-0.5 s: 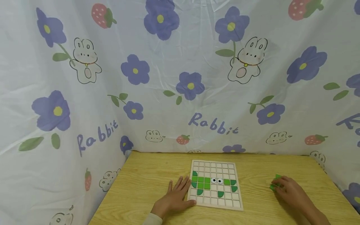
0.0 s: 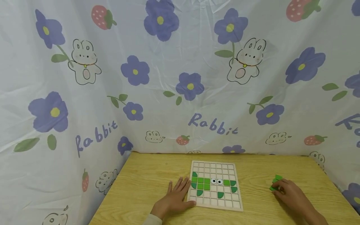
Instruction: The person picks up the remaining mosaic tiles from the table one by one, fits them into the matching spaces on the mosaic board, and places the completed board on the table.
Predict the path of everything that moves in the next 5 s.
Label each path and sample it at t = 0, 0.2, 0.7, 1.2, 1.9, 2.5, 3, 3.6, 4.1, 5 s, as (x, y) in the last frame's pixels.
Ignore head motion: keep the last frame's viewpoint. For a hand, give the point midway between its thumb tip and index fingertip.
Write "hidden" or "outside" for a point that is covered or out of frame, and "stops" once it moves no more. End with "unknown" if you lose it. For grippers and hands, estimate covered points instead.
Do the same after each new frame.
green square mosaic tile: (273, 188) (273, 188) (272, 189) (268, 186) (258, 182) (244, 179) (234, 178) (223, 181) (216, 184) (213, 187)
right hand: (264, 189) (265, 189) (264, 188) (260, 186) (249, 183) (236, 179) (227, 179) (216, 180) (210, 184) (207, 188)

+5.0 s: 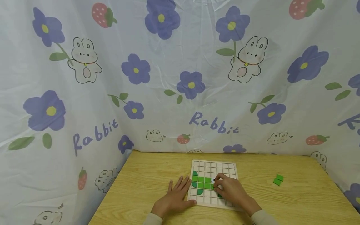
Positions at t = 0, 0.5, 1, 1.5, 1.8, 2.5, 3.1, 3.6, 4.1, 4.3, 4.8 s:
right hand: (207, 187) (209, 187) (218, 180) (232, 175) (242, 174) (261, 177) (268, 180) (268, 182) (268, 183) (267, 183) (263, 182)

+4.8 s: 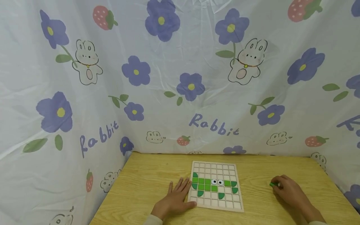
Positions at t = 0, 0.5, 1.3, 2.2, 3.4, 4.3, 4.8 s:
green square mosaic tile: (273, 184) (266, 183) (249, 180) (234, 183) (221, 187) stops
right hand: (264, 183) (257, 182) (241, 179) (227, 181) (215, 188) (215, 189) (219, 184)

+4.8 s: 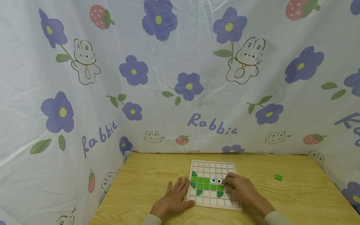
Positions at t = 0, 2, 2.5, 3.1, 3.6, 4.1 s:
right hand: (217, 184) (266, 173) (268, 175) (269, 176) (267, 176) (261, 175)

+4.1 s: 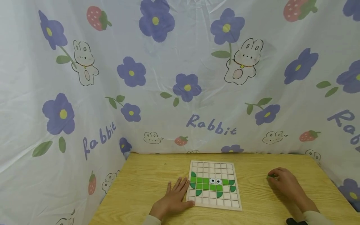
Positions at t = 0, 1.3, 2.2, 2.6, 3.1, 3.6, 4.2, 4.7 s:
green square mosaic tile: (271, 178) (249, 175) (238, 178) (233, 180) (229, 182) (227, 185) (226, 187) hidden
right hand: (260, 176) (239, 175) (230, 178) (225, 180) (221, 183) (220, 185) (220, 188) unknown

